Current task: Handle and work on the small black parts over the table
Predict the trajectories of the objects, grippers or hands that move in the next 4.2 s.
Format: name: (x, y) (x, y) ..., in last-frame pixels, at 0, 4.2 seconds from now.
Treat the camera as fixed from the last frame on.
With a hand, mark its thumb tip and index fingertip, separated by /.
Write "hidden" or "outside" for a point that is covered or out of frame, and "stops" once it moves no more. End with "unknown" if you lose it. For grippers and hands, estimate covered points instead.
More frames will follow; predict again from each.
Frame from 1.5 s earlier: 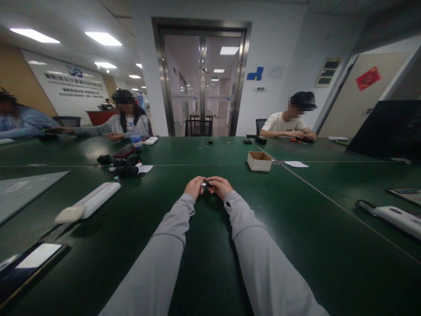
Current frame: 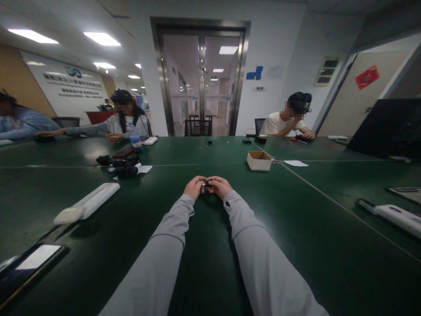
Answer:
right hand: (208, 182)/(207, 180) (205, 191)/(206, 187)

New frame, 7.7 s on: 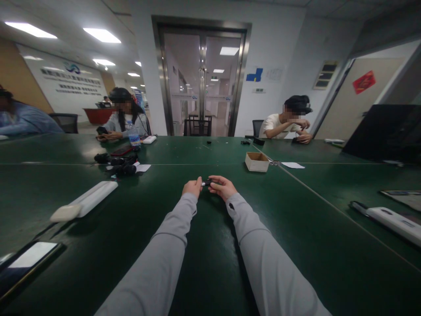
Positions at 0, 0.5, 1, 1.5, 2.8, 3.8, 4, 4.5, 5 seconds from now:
left hand: (201, 177)/(202, 190) (205, 179)/(205, 179) (203, 179)/(203, 177) unknown

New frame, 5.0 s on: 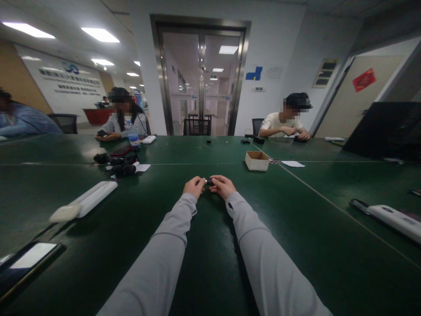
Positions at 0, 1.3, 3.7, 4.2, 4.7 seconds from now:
small black part with a silver end: (209, 182) (207, 181) hidden (199, 183) (200, 177)
left hand: (205, 179)/(204, 185) (202, 178)/(202, 184) (132, 234)/(136, 228) (205, 184)/(204, 182) (200, 174)/(200, 174)

